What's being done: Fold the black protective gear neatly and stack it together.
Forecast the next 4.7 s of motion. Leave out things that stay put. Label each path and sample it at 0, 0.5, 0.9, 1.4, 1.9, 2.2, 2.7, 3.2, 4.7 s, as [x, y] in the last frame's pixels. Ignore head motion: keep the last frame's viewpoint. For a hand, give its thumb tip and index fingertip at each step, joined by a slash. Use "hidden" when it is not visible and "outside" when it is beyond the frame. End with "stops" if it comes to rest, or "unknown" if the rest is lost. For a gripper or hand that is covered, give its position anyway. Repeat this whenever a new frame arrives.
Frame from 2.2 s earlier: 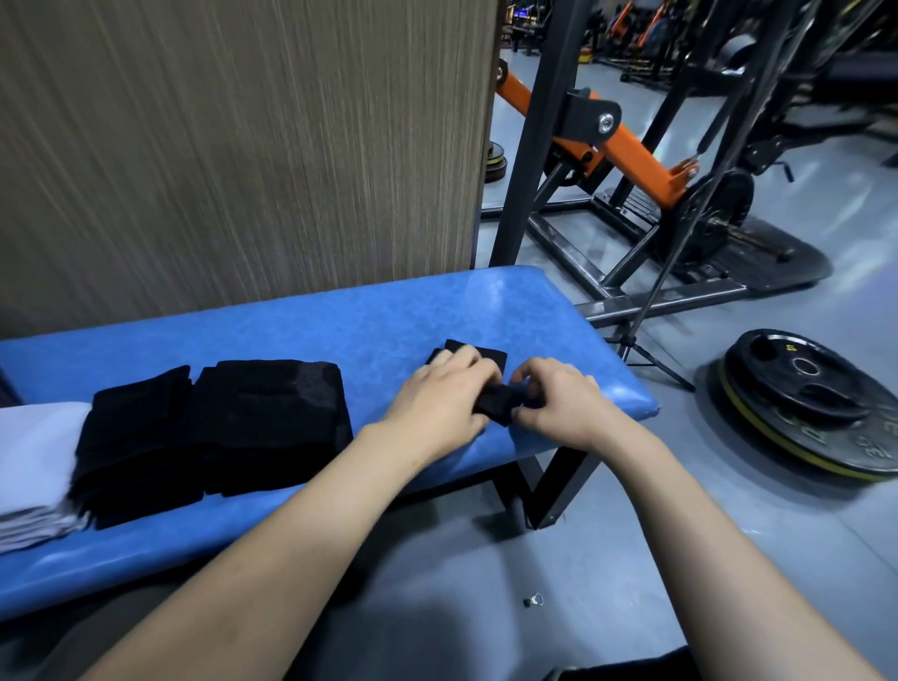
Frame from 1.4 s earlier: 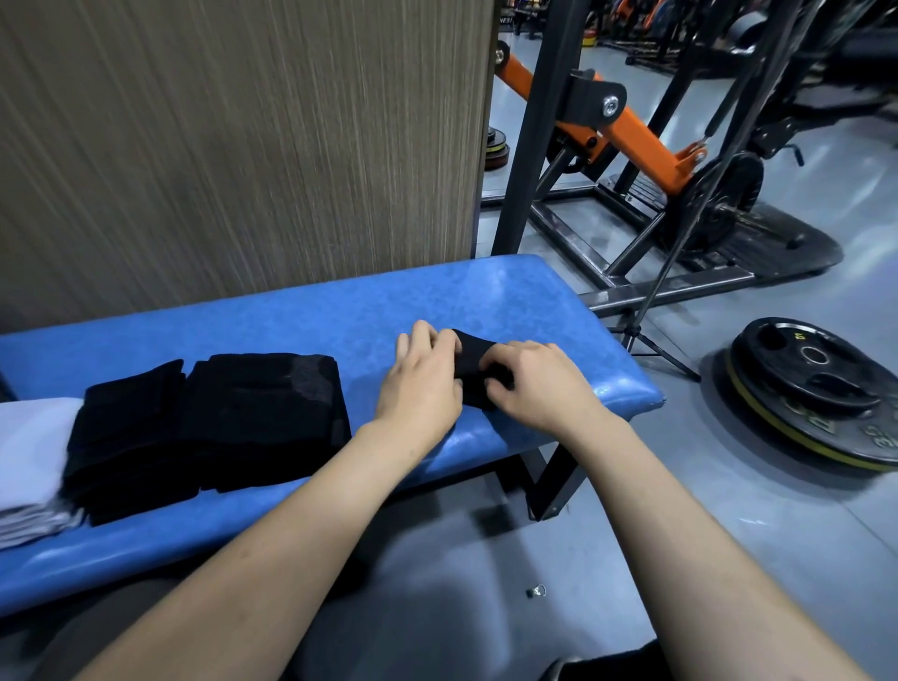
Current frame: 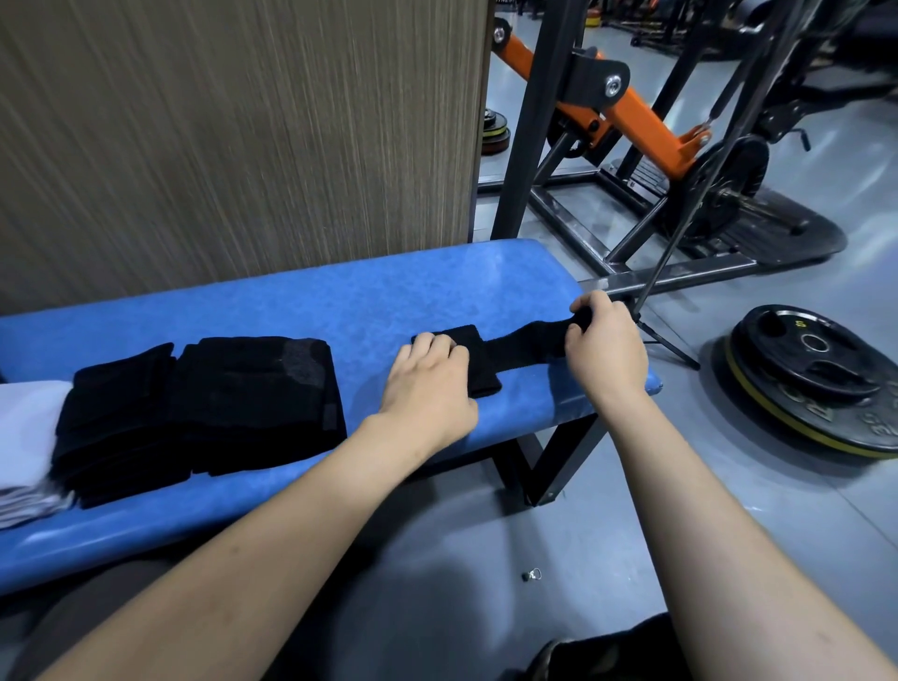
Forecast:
black wrist wrap with strap: [477, 359] [470, 356] [474, 355] [476, 359] [464, 331] [460, 358] [471, 353] [470, 348] [464, 337]
left hand: [462, 389]/[463, 359] [494, 373]/[450, 349] [478, 363]/[451, 342] [452, 346]/[469, 339] [442, 327]/[454, 309] [436, 363]/[431, 341] [493, 379]/[453, 349] [482, 370]/[459, 352] [437, 329]/[460, 316]
right hand: [584, 325]/[577, 308] [510, 363]/[508, 331] [502, 374]/[498, 342] [483, 379]/[486, 343] [490, 353]/[485, 307] [488, 370]/[477, 340] [489, 368]/[490, 335] [512, 371]/[502, 352] [467, 351]/[471, 308]

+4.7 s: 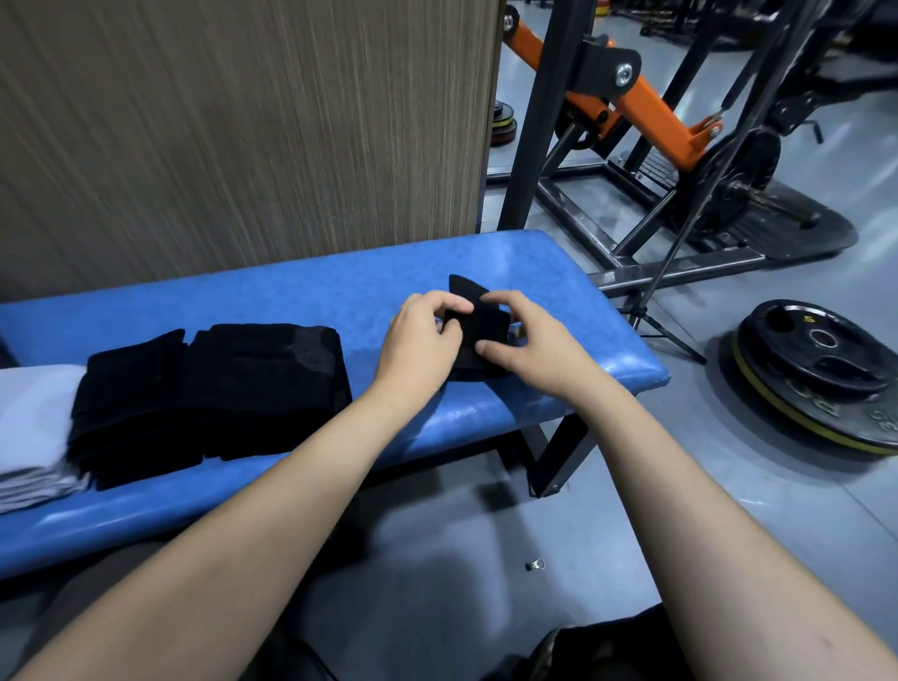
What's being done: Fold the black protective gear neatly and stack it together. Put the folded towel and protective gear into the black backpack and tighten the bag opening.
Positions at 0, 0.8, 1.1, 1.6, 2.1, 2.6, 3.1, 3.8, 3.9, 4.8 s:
black wrist wrap with strap: [474, 326] [197, 329] [123, 359] [134, 375] [135, 376] [134, 380] [138, 383] [139, 368] stops
left hand: [447, 318]/[470, 305] [119, 333]/[156, 313] [55, 368]/[96, 343] [79, 390]/[113, 361] [83, 395]/[114, 367] [86, 402]/[115, 374] [93, 407]/[120, 373] outside outside outside
right hand: [477, 341]/[481, 298] [211, 333]/[199, 317] [136, 358]/[123, 338] [143, 373]/[152, 349] [144, 386]/[158, 361] [147, 388]/[164, 366] [169, 404]/[182, 379] outside outside outside

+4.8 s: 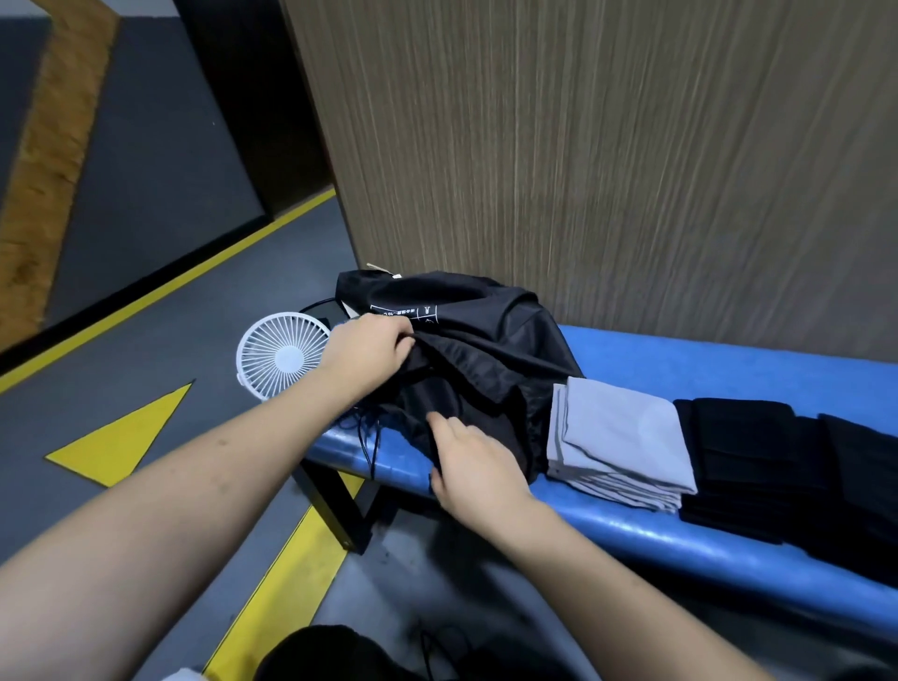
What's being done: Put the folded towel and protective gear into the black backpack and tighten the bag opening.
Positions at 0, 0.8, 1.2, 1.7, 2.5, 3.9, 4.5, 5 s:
stack of folded gray towels: [622, 441] [622, 441] [622, 441] [622, 441] [622, 441] [622, 441] [617, 453] [578, 475]
black drawstring backpack: [456, 368] [462, 388] [456, 380] [456, 371] [449, 394] [455, 388] stops
left hand: [409, 333]/[411, 332] [437, 338]/[450, 318] [433, 398]/[442, 360] [411, 372]/[434, 307] [440, 410]/[430, 375] [459, 377]/[468, 338] [599, 516]/[593, 459] [606, 548]/[572, 544]
right hand: [446, 463]/[434, 407] [458, 444]/[457, 439] [437, 460]/[449, 413] [441, 451]/[448, 442] [443, 379]/[439, 354] [503, 352]/[504, 323] [634, 523]/[603, 393] [588, 534]/[581, 410]

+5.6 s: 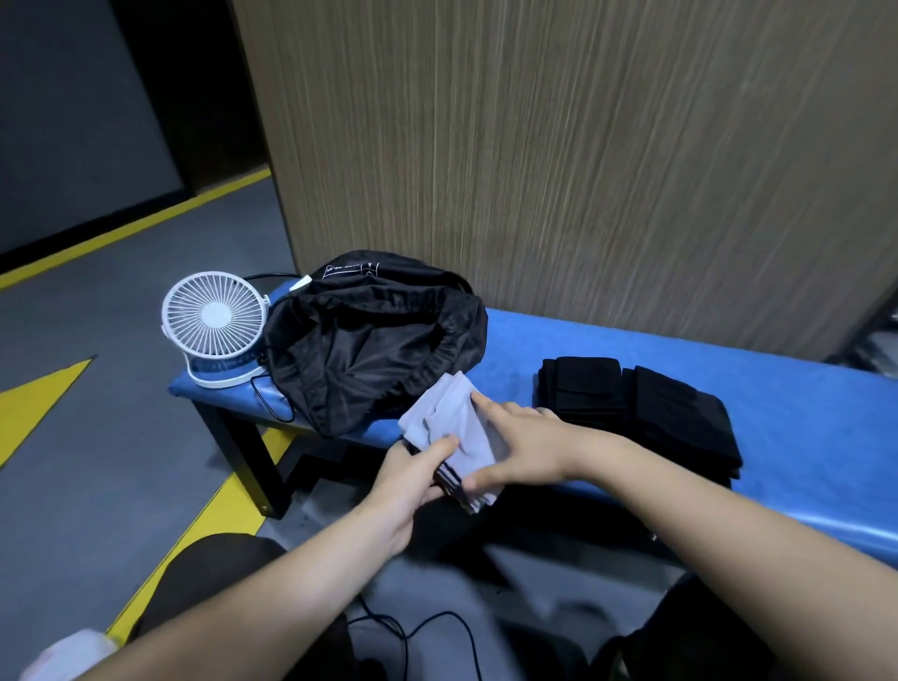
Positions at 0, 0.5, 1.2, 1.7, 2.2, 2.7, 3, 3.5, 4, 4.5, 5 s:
stack of folded gray towels: [452, 433] [446, 444] [386, 353] [360, 312] [365, 342] [358, 338] [367, 339] [375, 343] [373, 346] [357, 346] [357, 346]
black drawstring backpack: [375, 337] [375, 337] [375, 337] [375, 337] [375, 337] [400, 325] [411, 331] stops
left hand: [457, 443]/[458, 433] [427, 424]/[434, 396] [368, 358]/[364, 311] [349, 320]/[353, 287] [348, 362]/[356, 329] [336, 363]/[340, 329] [349, 352]/[352, 327] [379, 350]/[374, 306] [378, 350]/[376, 311] [497, 376]/[496, 346] [569, 409]/[570, 379]
right hand: [464, 478]/[473, 388] [472, 425]/[474, 368] [422, 354]/[413, 318] [380, 313]/[375, 294] [384, 365]/[381, 331] [427, 347]/[443, 303] [436, 359]/[436, 316] [380, 365]/[380, 318] [386, 378]/[384, 324] [524, 392]/[516, 342] [580, 459]/[565, 356]

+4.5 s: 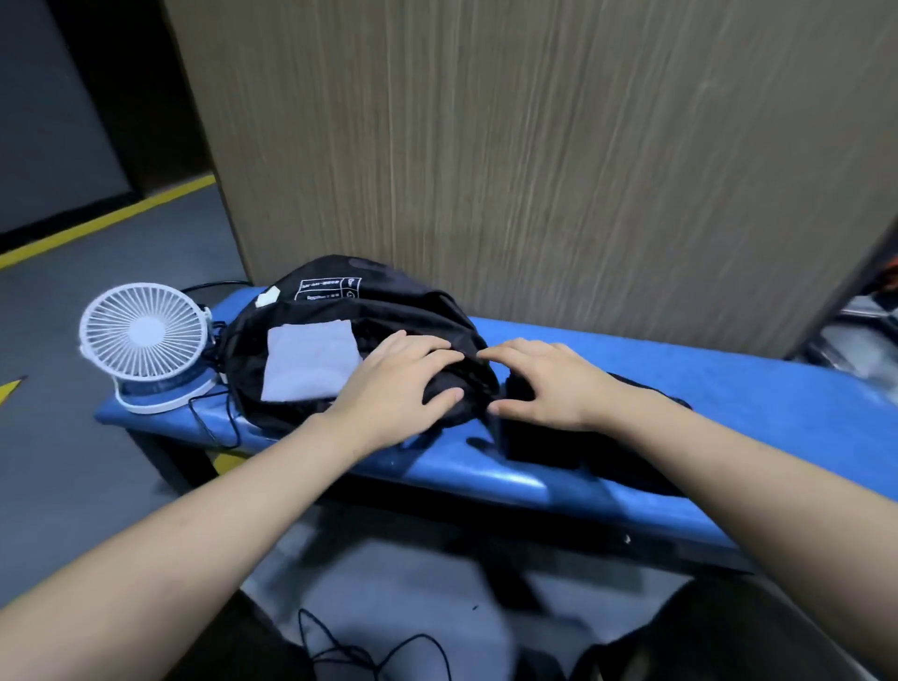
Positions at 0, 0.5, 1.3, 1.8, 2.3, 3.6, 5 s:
stack of black wrist wraps: [540, 435] [550, 420] [520, 461] [507, 474] [467, 373] [415, 370] [421, 380]
left hand: [458, 390]/[458, 356] [537, 421]/[537, 387] [520, 443]/[494, 416] [525, 445]/[488, 419] [449, 364]/[421, 318] [402, 361]/[410, 330] [428, 372]/[421, 378]
right hand: [489, 405]/[479, 351] [550, 473]/[531, 363] [523, 511]/[506, 395] [502, 535]/[504, 405] [472, 366]/[496, 322] [429, 355]/[428, 338] [469, 385]/[459, 367]

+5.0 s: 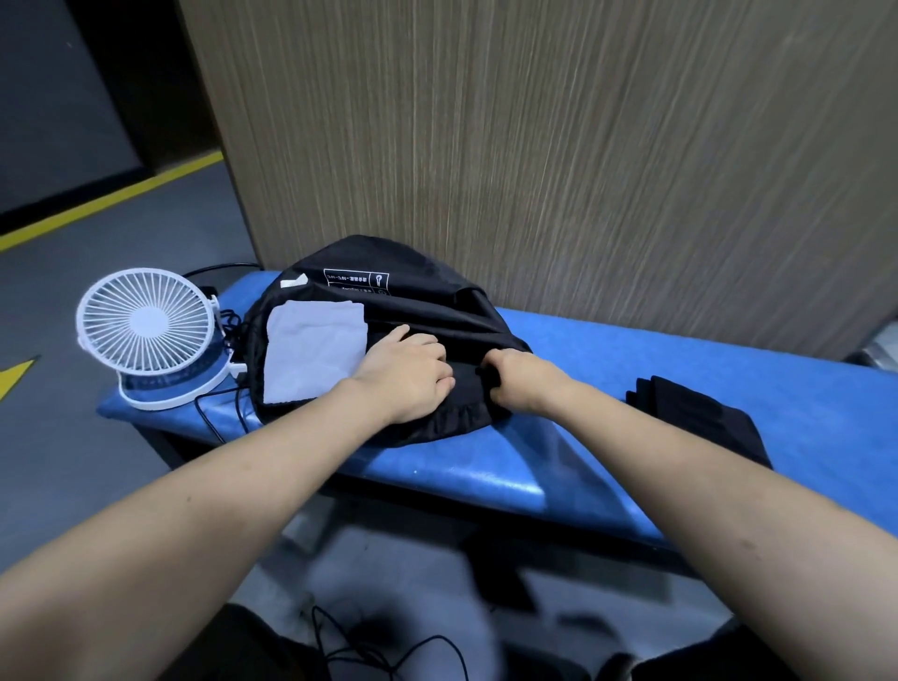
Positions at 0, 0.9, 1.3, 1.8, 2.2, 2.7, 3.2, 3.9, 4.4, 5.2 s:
stack of black wrist wraps: [446, 382] [431, 384] [389, 367] [389, 367] [389, 367] [389, 367] [389, 367] [389, 367] hidden hidden
stack of black knee sleeves: [702, 418] [702, 418] [702, 418] [702, 418] [690, 457] [656, 453] [654, 456] [590, 377] [426, 337] [431, 337]
left hand: [454, 373]/[446, 378] [436, 377]/[430, 382] [498, 374]/[496, 366] [713, 436]/[691, 382] [709, 474]/[690, 405] [632, 420]/[622, 368] [656, 458]/[645, 416] [566, 368]/[573, 340] [403, 327]/[409, 289] [410, 335]/[418, 301]
right hand: [499, 387]/[487, 367] [503, 386]/[489, 367] [530, 380]/[514, 358] [714, 439]/[706, 390] [688, 458]/[678, 403] [702, 456]/[701, 428] [671, 467]/[664, 397] [611, 387]/[616, 333] [502, 325]/[492, 303] [511, 310]/[478, 270]

